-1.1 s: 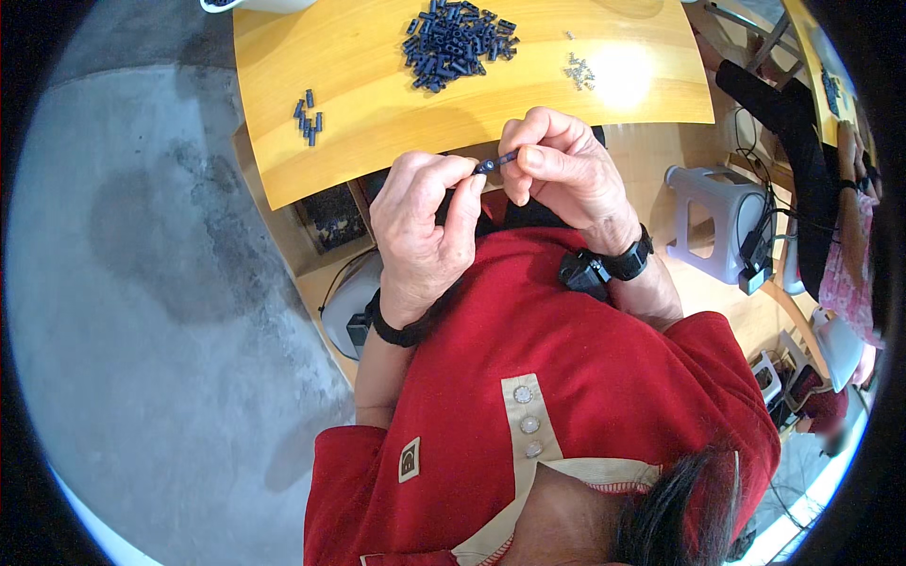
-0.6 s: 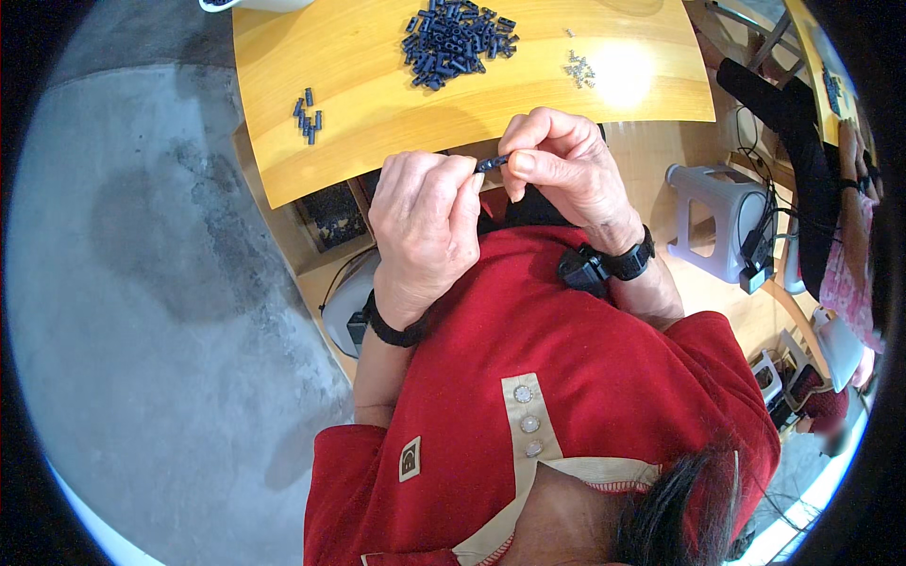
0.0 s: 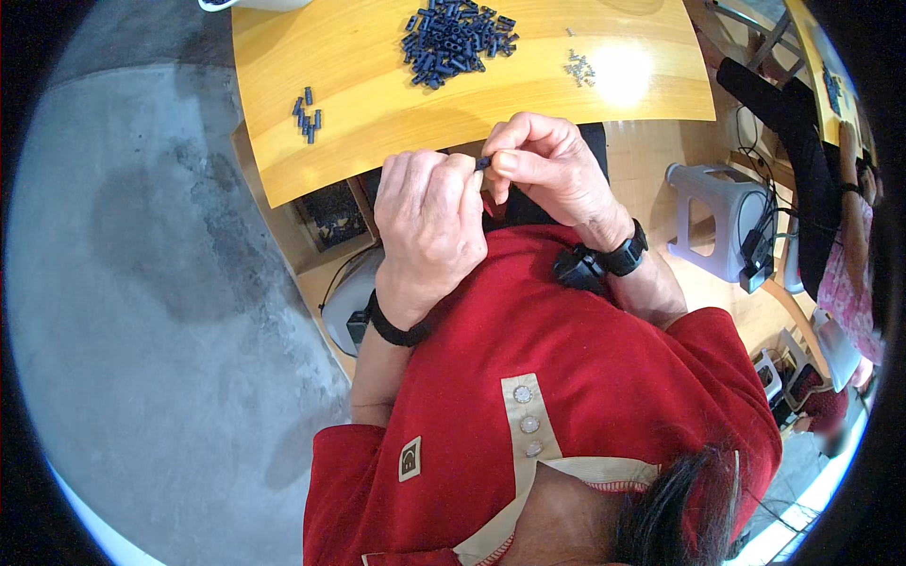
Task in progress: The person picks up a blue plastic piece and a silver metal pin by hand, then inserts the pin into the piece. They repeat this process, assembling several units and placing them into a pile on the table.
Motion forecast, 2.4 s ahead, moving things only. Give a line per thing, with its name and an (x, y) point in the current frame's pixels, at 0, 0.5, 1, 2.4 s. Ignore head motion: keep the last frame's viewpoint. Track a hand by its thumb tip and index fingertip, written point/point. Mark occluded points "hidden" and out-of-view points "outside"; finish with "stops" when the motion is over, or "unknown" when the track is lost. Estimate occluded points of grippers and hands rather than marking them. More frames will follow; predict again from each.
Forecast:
left hand: (465, 171)/(472, 159) (475, 173)/(479, 162) (484, 173)/(487, 166) (483, 202)/(484, 190)
right hand: (507, 142)/(492, 157) (514, 144)/(505, 163) (529, 131)/(492, 157) (491, 198)/(492, 191)

